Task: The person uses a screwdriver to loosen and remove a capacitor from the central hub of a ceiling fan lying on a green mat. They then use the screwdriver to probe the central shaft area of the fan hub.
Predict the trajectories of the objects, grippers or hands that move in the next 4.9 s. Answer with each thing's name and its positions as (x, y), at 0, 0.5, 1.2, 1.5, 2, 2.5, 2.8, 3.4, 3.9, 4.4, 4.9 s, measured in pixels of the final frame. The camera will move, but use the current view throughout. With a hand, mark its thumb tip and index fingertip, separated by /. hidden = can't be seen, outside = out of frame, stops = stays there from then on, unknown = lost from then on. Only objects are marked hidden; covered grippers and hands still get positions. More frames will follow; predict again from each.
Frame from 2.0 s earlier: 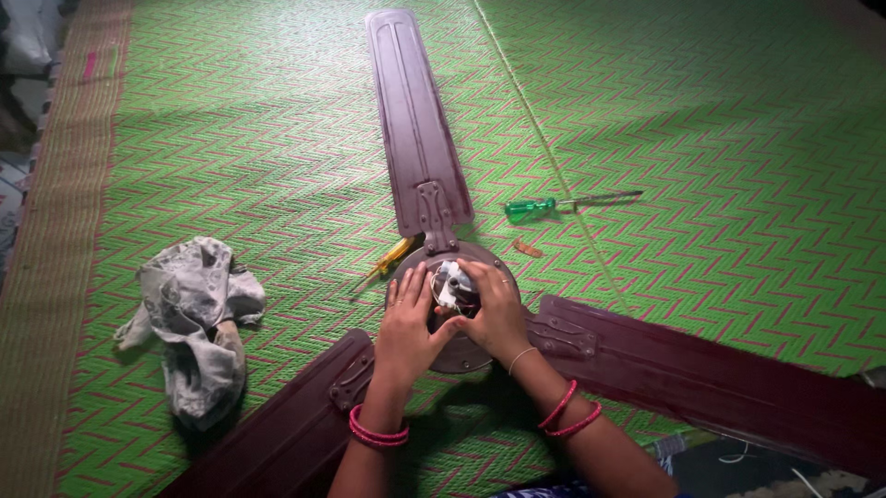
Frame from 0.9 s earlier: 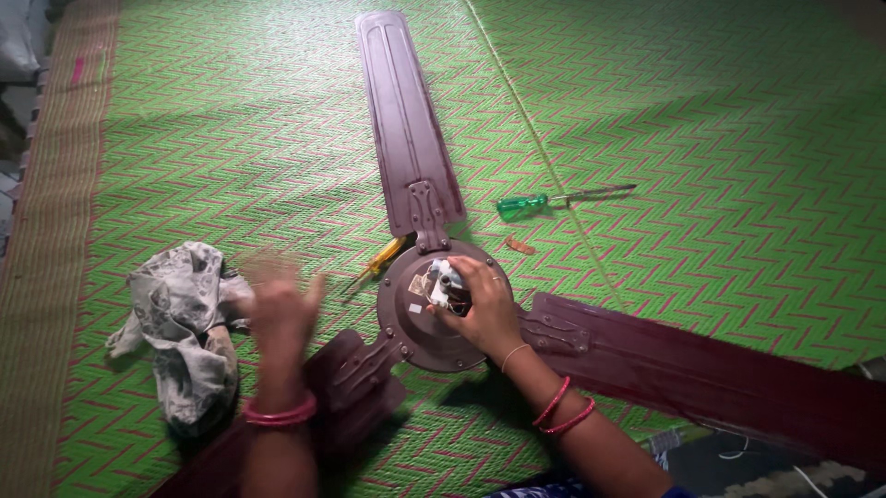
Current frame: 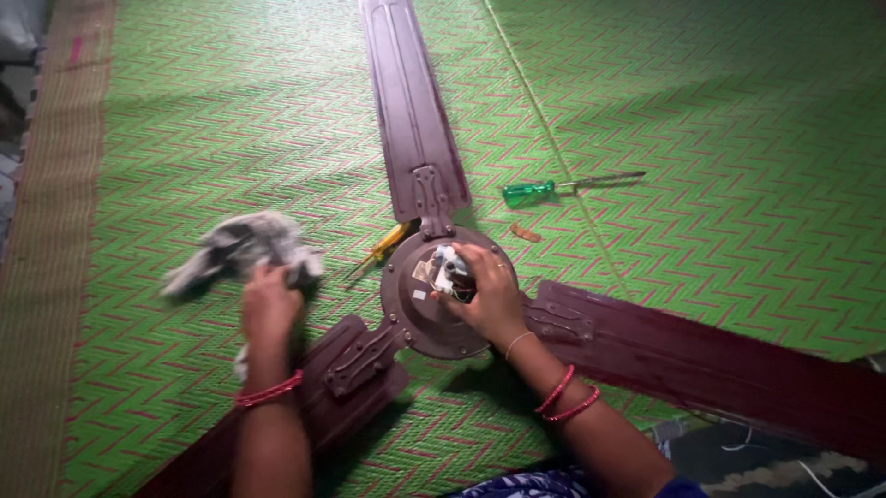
grey cloth rag: (252, 260) (300, 250) stops
yellow-handled screwdriver: (381, 249) (381, 249) (379, 248) (362, 234) (375, 306) (395, 329) (417, 348) (418, 346) (418, 342) (422, 334) (430, 326)
fan capacitor in white bracket: (448, 271) (451, 271) (448, 274) (451, 273) (443, 271) (436, 272) stops
left hand: (292, 293)/(287, 272) (408, 272)/(410, 248) (374, 255)/(366, 246) (370, 241)/(353, 233) (395, 295)/(393, 279) (421, 344)/(414, 317) (433, 353)/(423, 320) (433, 354)/(424, 324) (433, 349)/(425, 321) (437, 344)/(429, 318) (440, 339)/(445, 328)
right hand: (434, 295)/(457, 244) (435, 294)/(459, 243) (437, 304)/(455, 243) (437, 298)/(456, 243) (452, 301)/(457, 246) (453, 293)/(448, 250) stops

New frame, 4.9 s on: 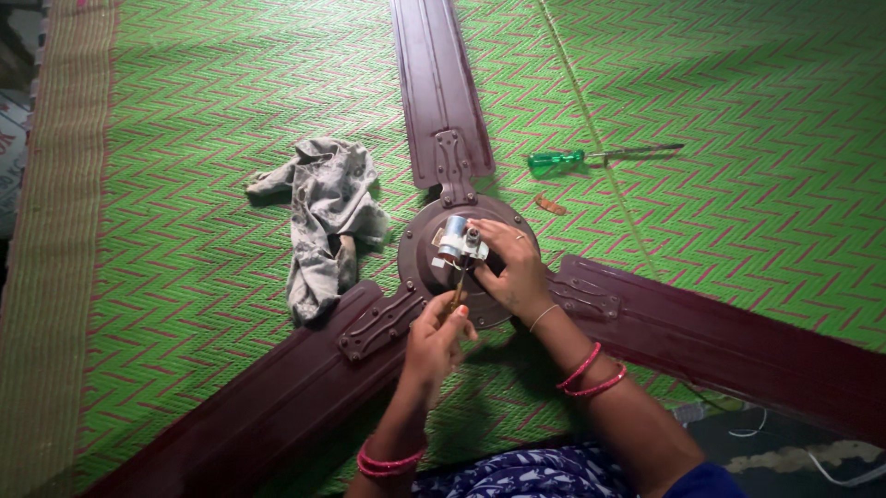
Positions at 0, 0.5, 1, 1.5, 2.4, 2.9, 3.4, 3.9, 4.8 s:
yellow-handled screwdriver: (457, 295) (452, 296) (453, 296) (455, 291) (449, 284) (449, 276) (451, 276) (449, 276) (451, 293)
left hand: (462, 309)/(466, 298) (458, 310)/(450, 286) (458, 311)/(450, 289) (464, 306)/(469, 293) (454, 300)/(441, 275) (445, 301)/(445, 279) (444, 303)/(446, 280) (443, 304)/(443, 279) (443, 293)/(457, 287)

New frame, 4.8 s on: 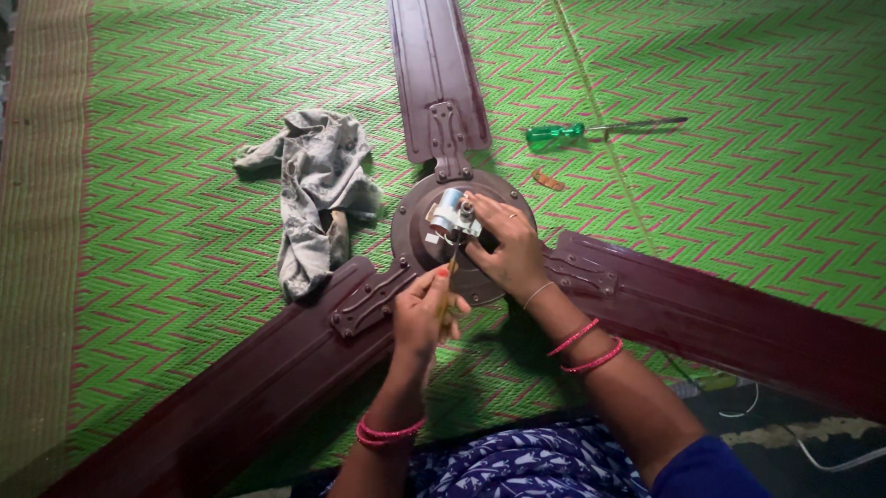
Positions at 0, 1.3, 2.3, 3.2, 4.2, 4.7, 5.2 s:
left hand: (442, 273)/(456, 266) (453, 289)/(437, 278) (442, 284)/(434, 270) (449, 286)/(428, 276) (442, 280)/(435, 272) (443, 278)/(436, 260) (447, 283)/(430, 279)

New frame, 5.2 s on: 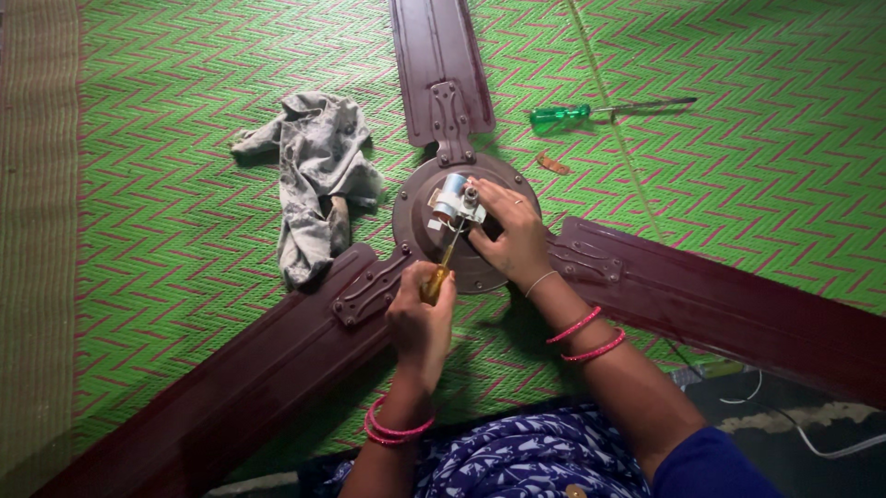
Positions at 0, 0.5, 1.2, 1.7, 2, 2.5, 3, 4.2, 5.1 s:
left hand: (449, 276)/(432, 271) (447, 274)/(436, 270) (449, 277)/(425, 260) (446, 275)/(430, 270) (447, 274)/(434, 268) (437, 267)/(422, 243) (446, 274)/(430, 265) (448, 276)/(430, 258) (438, 271)/(420, 246)

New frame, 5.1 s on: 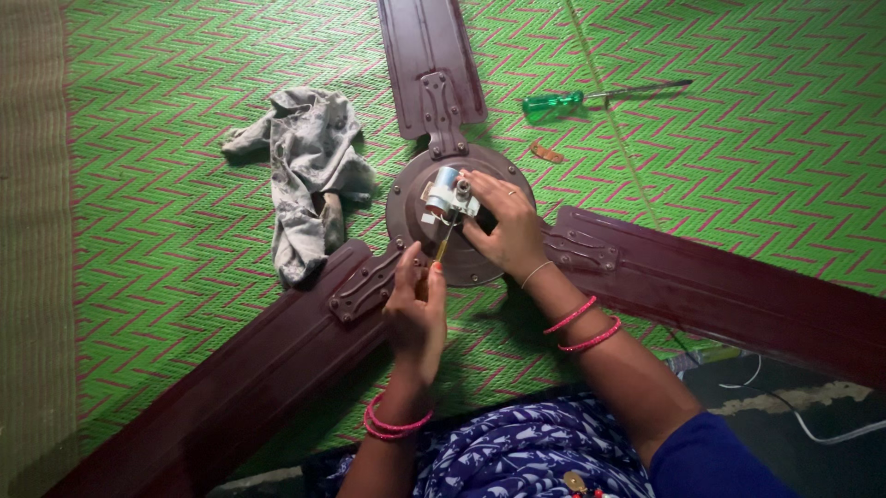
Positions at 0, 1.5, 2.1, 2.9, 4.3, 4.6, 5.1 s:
yellow-handled screwdriver: (439, 255) (444, 258) (442, 264) (440, 263) (437, 258) (432, 254) (444, 235)
left hand: (434, 269)/(415, 245) (438, 272)/(430, 253) (450, 275)/(434, 265) (444, 276)/(428, 262) (441, 272)/(426, 250) (448, 248)/(430, 252) (455, 230)/(444, 214)

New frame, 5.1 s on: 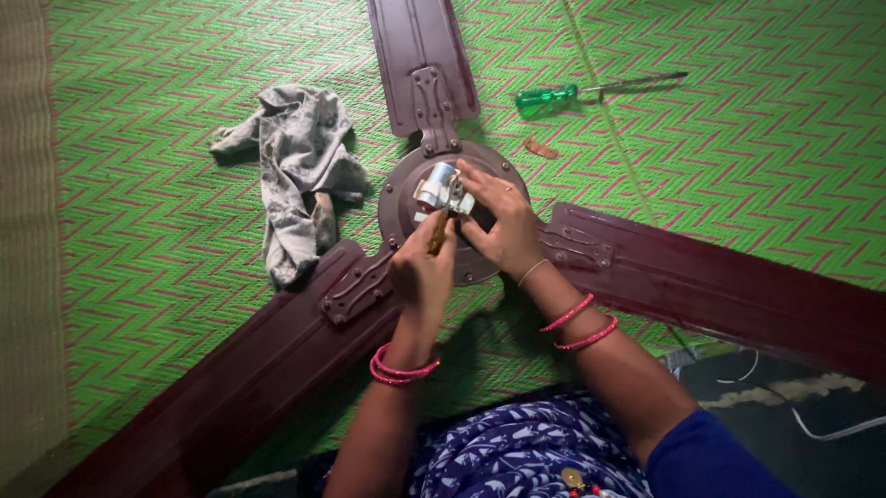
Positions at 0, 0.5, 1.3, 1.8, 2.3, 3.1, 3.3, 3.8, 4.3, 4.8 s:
yellow-handled screwdriver: (439, 231) (437, 224) (435, 226) (424, 256) stops
left hand: (449, 226)/(438, 210) (448, 216)/(439, 202) (451, 221)/(429, 203) (431, 264)/(419, 247) (431, 261)/(420, 245) (442, 258)/(426, 245) (439, 265)/(421, 256) (427, 263)/(414, 244) (414, 255)/(412, 245) (443, 262)/(410, 244)

